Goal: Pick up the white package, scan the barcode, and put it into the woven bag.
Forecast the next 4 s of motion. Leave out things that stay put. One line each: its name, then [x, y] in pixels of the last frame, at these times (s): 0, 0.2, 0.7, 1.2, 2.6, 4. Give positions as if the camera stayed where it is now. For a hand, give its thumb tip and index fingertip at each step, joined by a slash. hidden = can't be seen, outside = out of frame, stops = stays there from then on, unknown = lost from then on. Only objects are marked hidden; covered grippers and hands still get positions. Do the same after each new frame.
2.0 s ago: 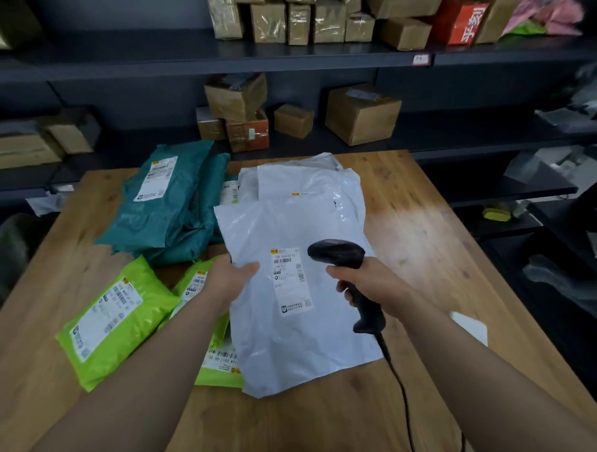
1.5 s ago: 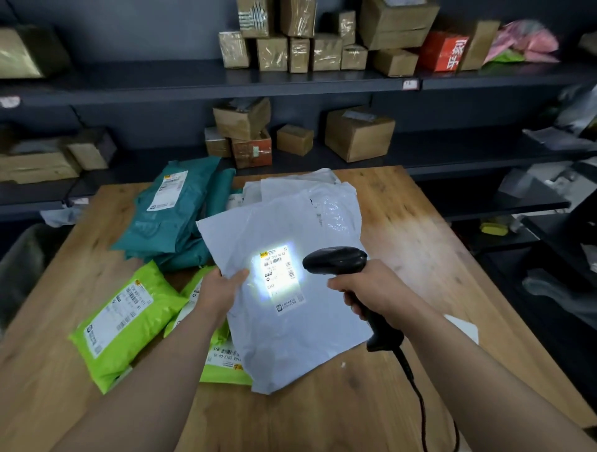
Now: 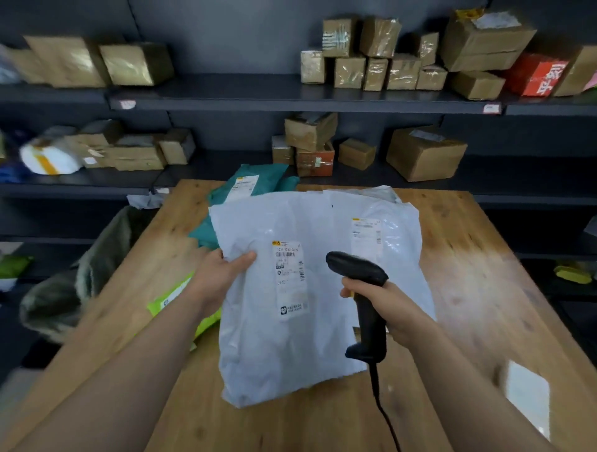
black barcode scanner: [366, 300] [281, 299] outside outside [109, 284] outside
large white package: [287, 296] [197, 313] outside outside [90, 287] hidden
left hand: [254, 254]/[257, 251] [154, 243]/[161, 237] outside outside [50, 285]/[64, 277] [107, 332]/[136, 308]
right hand: [342, 279]/[341, 291] [255, 284]/[256, 294] outside outside [98, 282]/[110, 286] [115, 439]/outside

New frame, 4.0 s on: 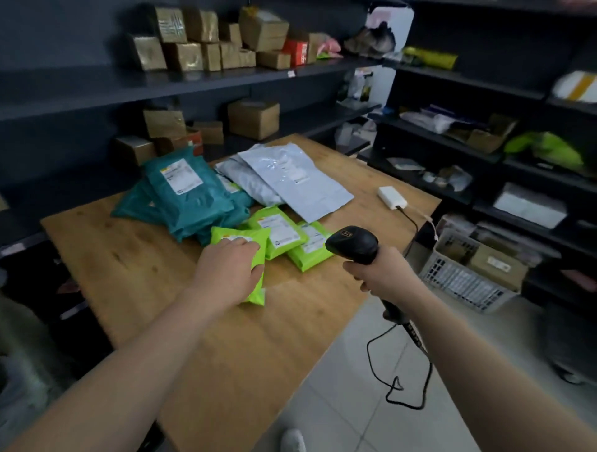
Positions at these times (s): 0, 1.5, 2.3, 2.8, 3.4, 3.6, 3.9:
black barcode scanner: [368, 266] [343, 161] [372, 155] [369, 159] [358, 163] [345, 171] [317, 193]
long white package: [297, 180] [303, 188] [313, 203] [315, 212] [313, 211] [309, 205] [276, 233]
left hand: [264, 262]/[259, 244] [297, 168]/[292, 162] [304, 188]/[296, 179] [302, 198]/[291, 189] [300, 194]/[291, 187] [289, 180]/[282, 172] [236, 203]/[226, 195]
right hand: [347, 267]/[356, 273] [332, 158]/[330, 162] [359, 154]/[358, 157] [355, 158]/[357, 161] [345, 159]/[342, 164] [332, 167]/[332, 176] [307, 190]/[300, 202]

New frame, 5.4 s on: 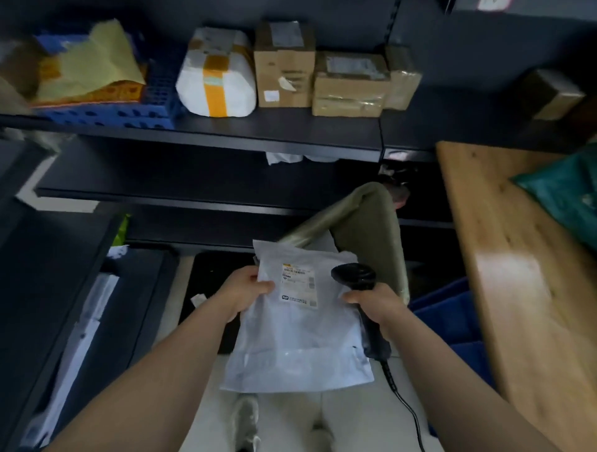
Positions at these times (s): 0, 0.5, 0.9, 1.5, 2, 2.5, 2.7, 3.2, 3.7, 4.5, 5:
black barcode scanner: [364, 303] [350, 291] [335, 276] [347, 302] outside hidden hidden outside outside outside outside
long white package: [300, 322] [306, 315] [305, 290] [305, 290] [305, 290] [305, 290] hidden hidden hidden hidden hidden
left hand: [276, 286]/[276, 278] [279, 291]/[281, 293] [252, 286]/[256, 273] [270, 286]/[270, 284] outside/[429, 433] outside outside outside outside outside outside
right hand: [343, 300]/[349, 299] [335, 289]/[342, 289] [322, 275]/[329, 275] [335, 309]/[340, 310] outside outside unknown

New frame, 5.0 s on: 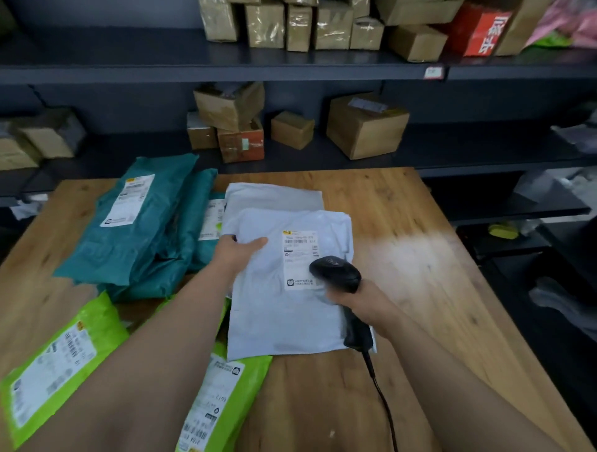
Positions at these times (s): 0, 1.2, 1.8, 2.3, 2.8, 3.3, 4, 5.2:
black barcode scanner: [348, 298] [383, 310] [293, 318] outside outside outside outside outside
flat white package: [291, 281] [292, 298] [182, 330] outside outside outside outside outside
left hand: [267, 238]/[247, 237] [259, 259]/[257, 255] [137, 262]/[144, 245] outside unknown
right hand: [326, 295]/[328, 287] [351, 295]/[359, 300] [261, 303]/[257, 299] outside outside outside outside outside

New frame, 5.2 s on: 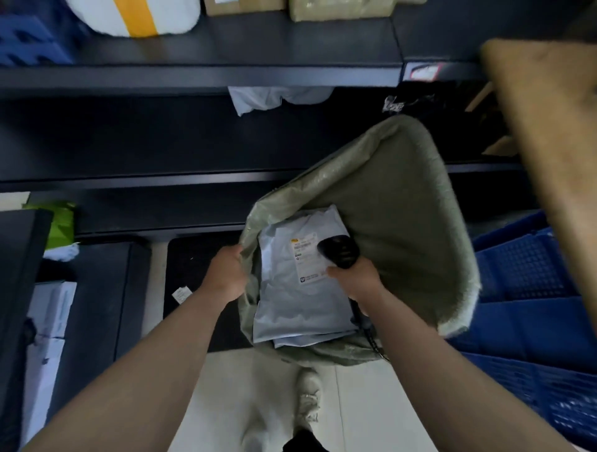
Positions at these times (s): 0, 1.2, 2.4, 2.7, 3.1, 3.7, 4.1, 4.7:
black barcode scanner: [346, 268] hidden outside outside outside outside outside outside

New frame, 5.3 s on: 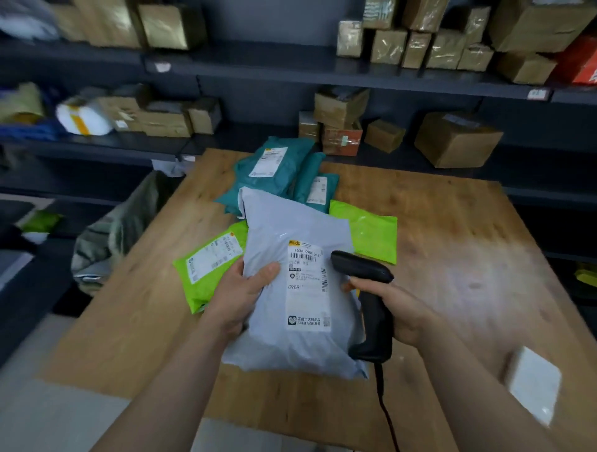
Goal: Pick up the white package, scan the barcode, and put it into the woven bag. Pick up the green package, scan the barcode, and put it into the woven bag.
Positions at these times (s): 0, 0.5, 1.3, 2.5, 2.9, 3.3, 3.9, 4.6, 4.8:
black barcode scanner: [371, 303] [68, 319] outside [134, 239] [149, 247] [136, 240] [35, 247] [158, 307] [223, 259]
plump white package: [294, 289] outside outside [122, 251] [124, 245] stops
left hand: [279, 267]/[275, 258] outside outside [106, 232]/[106, 238] [90, 228]/[96, 221] [87, 236]/[94, 236] [31, 221]/[48, 220] [127, 255]/[148, 245] [175, 220]/[186, 215]
right hand: [349, 282]/[346, 293] [34, 304]/[35, 310] outside [129, 235]/[133, 238] [140, 242]/[151, 248] [128, 238]/[133, 241] [27, 246]/[26, 255] [140, 302]/[157, 317] [206, 254]/[215, 266]

